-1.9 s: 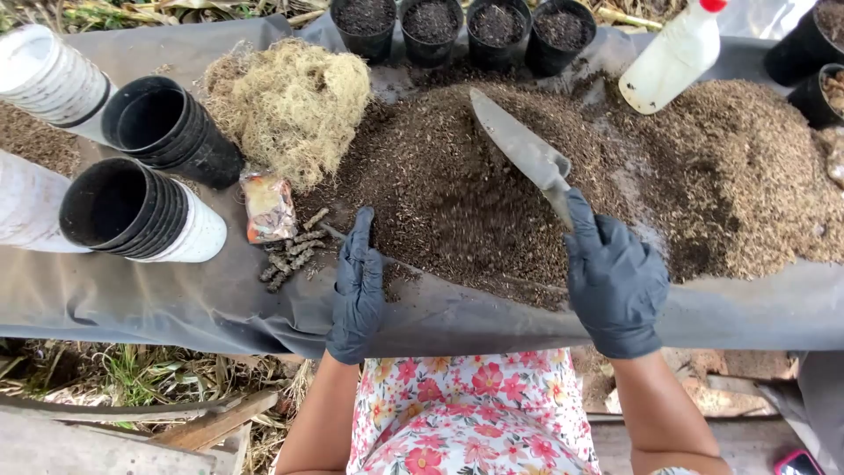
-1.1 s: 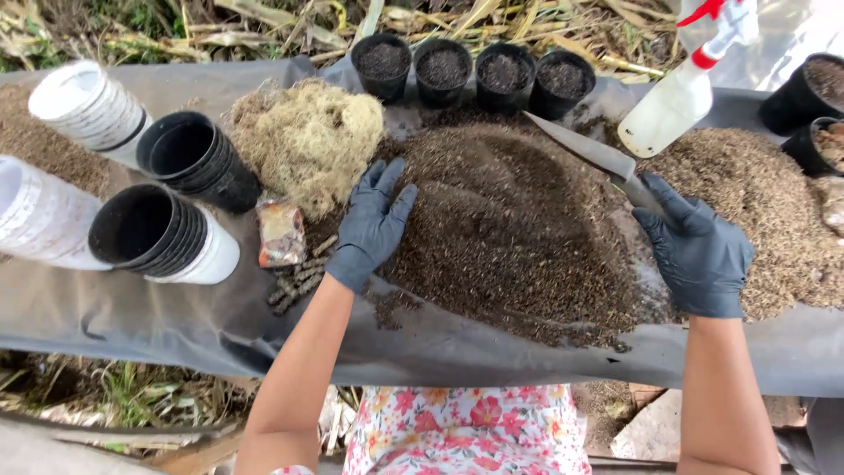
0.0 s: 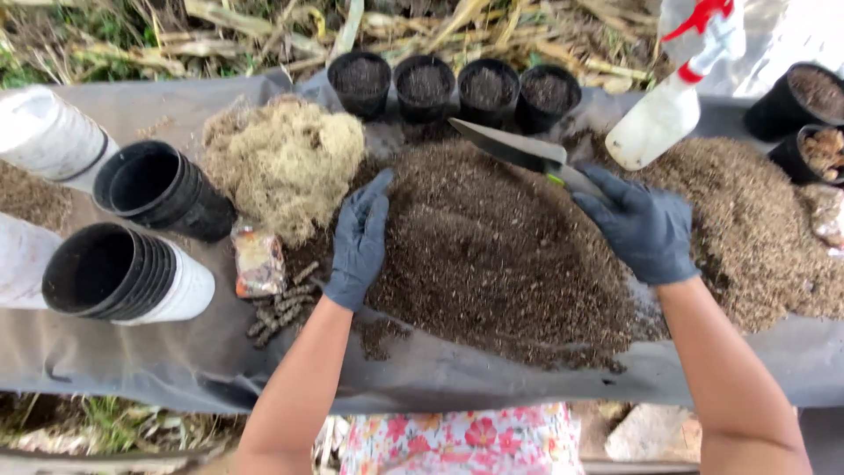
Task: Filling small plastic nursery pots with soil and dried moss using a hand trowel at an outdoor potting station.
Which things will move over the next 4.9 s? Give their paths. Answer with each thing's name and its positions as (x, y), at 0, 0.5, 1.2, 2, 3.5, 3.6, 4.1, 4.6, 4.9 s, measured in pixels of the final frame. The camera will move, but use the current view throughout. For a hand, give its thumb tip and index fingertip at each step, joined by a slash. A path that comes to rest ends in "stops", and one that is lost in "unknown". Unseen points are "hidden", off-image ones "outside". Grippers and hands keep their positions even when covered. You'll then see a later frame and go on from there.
metal hand trowel with grey and green handle: (541, 158) (524, 207) (533, 140) (535, 227) (582, 259) (543, 272) (572, 275) (622, 275) (524, 251)
left hand: (382, 202)/(388, 174) (379, 203)/(385, 172) (384, 197)/(378, 179) (375, 201)/(395, 188) (398, 218)/(409, 197) (394, 209)/(403, 183) (394, 212)/(399, 185) (391, 209)/(399, 184) (372, 207)/(381, 183)
right hand: (578, 198)/(585, 166) (565, 245)/(566, 210) (555, 164)/(563, 158) (582, 242)/(570, 216) (619, 292)/(615, 266) (596, 302)/(575, 274) (612, 307)/(601, 279) (667, 305)/(674, 279) (573, 269)/(559, 249)

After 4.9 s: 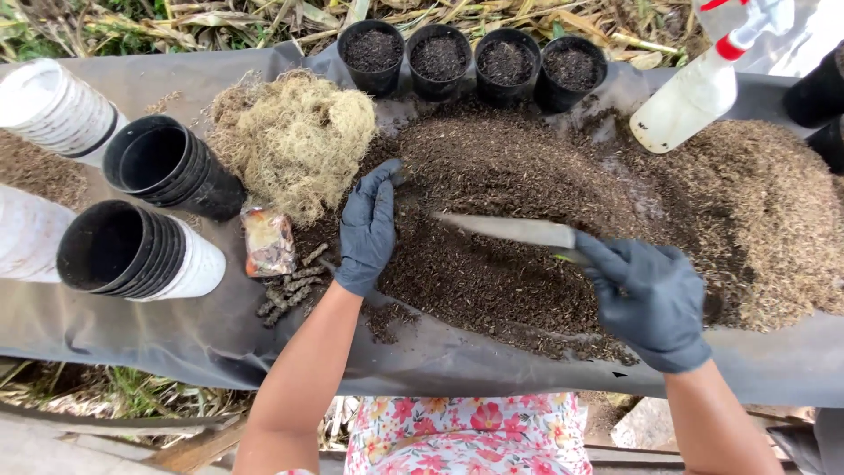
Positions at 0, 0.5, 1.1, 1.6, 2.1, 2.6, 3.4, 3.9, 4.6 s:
metal hand trowel with grey and green handle: (541, 236) (561, 216) (614, 159) (612, 172) (637, 168) (616, 161) (500, 188) (580, 114) (552, 129)
left hand: (385, 187)/(395, 163) (355, 182)/(363, 158) (379, 186)/(385, 163) (399, 189)/(398, 166) (399, 190)/(399, 166) (396, 188)/(402, 159) (383, 179)/(389, 151) stops
right hand: (592, 256)/(578, 235) (607, 234)/(610, 225) (641, 189)/(648, 175) (643, 189)/(645, 176) (663, 193)/(670, 175) (640, 197)/(648, 176) (578, 197)/(535, 174) (645, 131)/(615, 106) (585, 150)/(576, 132)

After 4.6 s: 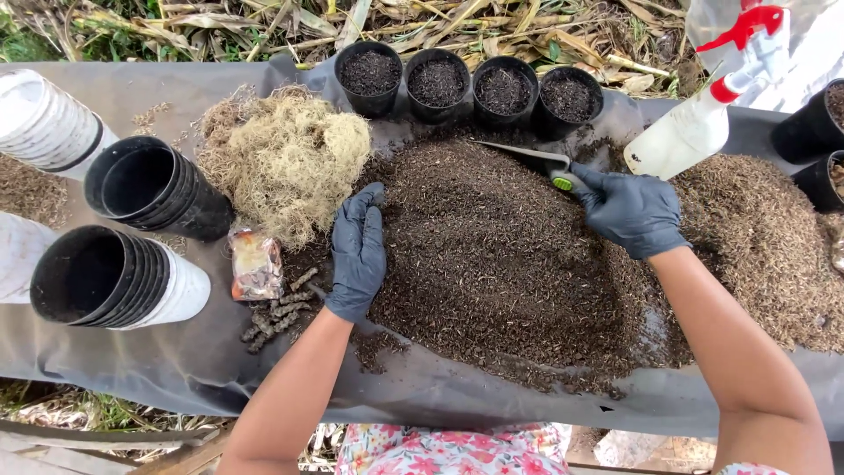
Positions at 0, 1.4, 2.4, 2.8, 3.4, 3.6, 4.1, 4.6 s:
metal hand trowel with grey and green handle: (547, 162) (542, 168) (599, 348) (565, 313) (673, 332) (652, 345) (688, 266) (544, 278)
left hand: (378, 207)/(379, 183) (383, 212)/(388, 175) (434, 258)/(449, 220) (451, 273)/(471, 239) (411, 240)/(408, 193) (391, 227)/(386, 182) (381, 220)/(377, 177) (336, 211)/(343, 173)
right hand: (580, 185)/(571, 167) (591, 173)/(576, 159) (629, 366)/(632, 351) (619, 311)/(598, 304) (709, 346)/(713, 334) (691, 355)/(688, 340) (717, 285)/(721, 270) (595, 284)/(614, 291)

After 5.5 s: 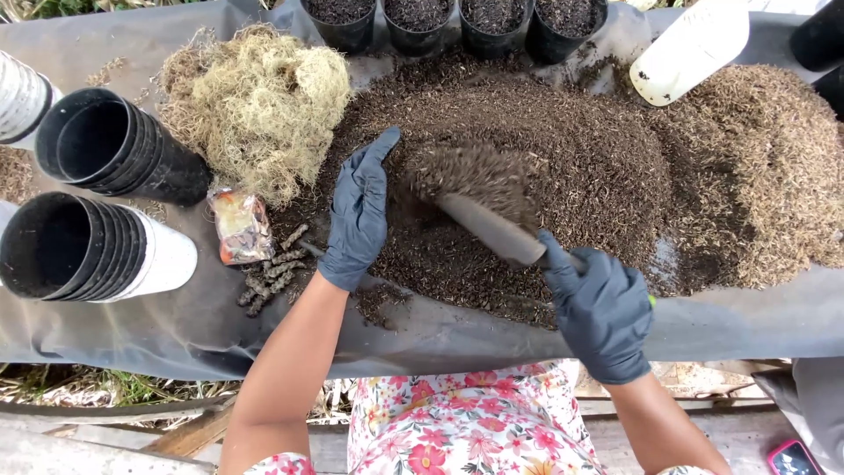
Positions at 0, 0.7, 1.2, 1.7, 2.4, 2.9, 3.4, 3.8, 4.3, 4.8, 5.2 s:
metal hand trowel with grey and green handle: (514, 241) (634, 210) (583, 192) (605, 187) stops
small black plastic nursery pot: (49, 247) (49, 247) (49, 247) (49, 247) (77, 238) (78, 233) (30, 222) outside (102, 208) (351, 216) (355, 199)
left hand: (405, 169)/(388, 139) (394, 177)/(380, 133) (415, 188)/(411, 138) (421, 197)/(414, 146) (107, 234)/(62, 219) (67, 262)/(66, 244) (25, 305)/(22, 265) outside (73, 324)/(87, 292) (372, 254)/(354, 208) (395, 240)/(269, 169)
right hand: (559, 273)/(572, 245) (648, 271)/(671, 258) (606, 252)/(602, 247) (618, 237)/(632, 223) (624, 224)/(630, 212) (624, 221)/(636, 219) (626, 219)/(636, 221) (625, 222)/(636, 220) (627, 225)/(635, 223) (625, 225)/(637, 221) (608, 235)/(637, 213)

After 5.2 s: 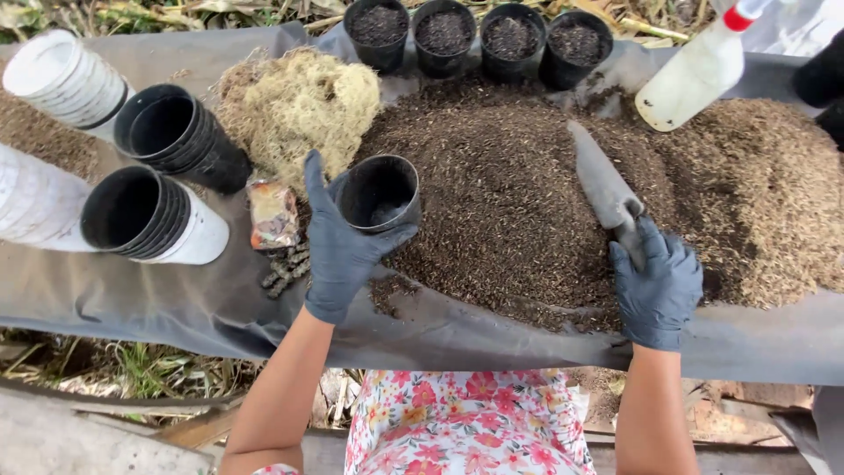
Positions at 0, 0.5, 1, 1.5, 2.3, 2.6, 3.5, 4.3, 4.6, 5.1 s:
metal hand trowel with grey and green handle: (611, 195) (672, 143) (522, 77) (507, 97) (667, 137) (646, 148) (594, 198) (635, 199) (692, 207) (631, 210)
small black plastic nursery pot: (380, 194) (367, 157) (363, 169) (364, 167) (386, 172) (392, 171) (368, 172) (376, 176) (389, 184) (399, 185)
left hand: (414, 224)/(311, 152) (410, 178)/(316, 125) (403, 191)/(314, 142) (405, 192)/(312, 138) (420, 195)/(346, 141) (428, 198)/(357, 139) (410, 193)/(328, 146) (417, 199)/(339, 146) (426, 209)/(351, 149) (433, 211)/(369, 148)
right hand: (615, 243)/(643, 223) (686, 179)/(711, 166) (551, 77)/(572, 92) (539, 116)/(532, 101) (681, 159)/(700, 166) (666, 177)/(669, 169) (662, 208)/(622, 186) (679, 213)/(672, 202) (716, 236)/(760, 229) (650, 212)/(673, 230)

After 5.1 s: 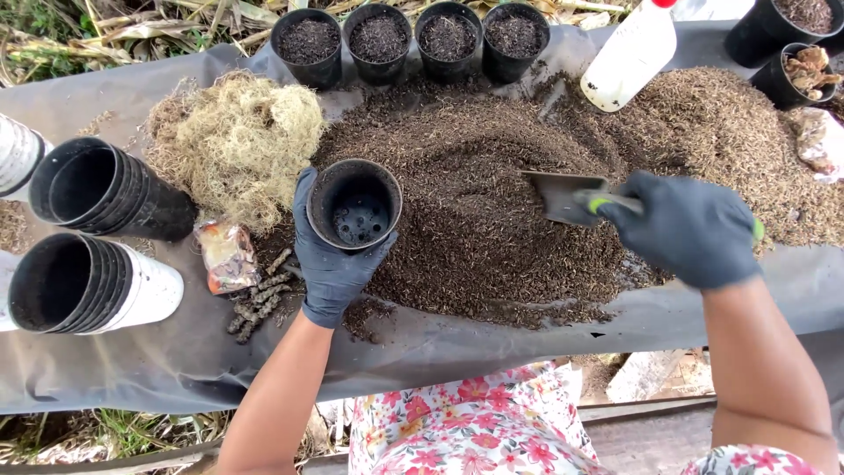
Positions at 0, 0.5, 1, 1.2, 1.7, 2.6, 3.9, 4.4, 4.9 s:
metal hand trowel with grey and green handle: (587, 199) (568, 200) (564, 198) (568, 181) (471, 160) (641, 213) (479, 168) (455, 207) (460, 218)
small black plastic nursery pot: (353, 206) (356, 209) (365, 208) (371, 205) (381, 207) (390, 212) stops
left hand: (392, 230)/(312, 176) (394, 233)/(314, 180) (402, 241)/(328, 180) (403, 240)/(330, 174) (412, 238)/(355, 172) (419, 241)/(353, 183) (417, 241)/(354, 179) (419, 241)/(374, 181) (413, 246)/(361, 180)
right hand: (606, 199)/(630, 213) (606, 222)/(630, 198) (617, 212)/(627, 190) (635, 189)/(643, 169) (563, 126)/(548, 108) (733, 231)/(741, 202) (595, 157)/(561, 157) (518, 225)/(498, 211) (589, 199)/(487, 225)

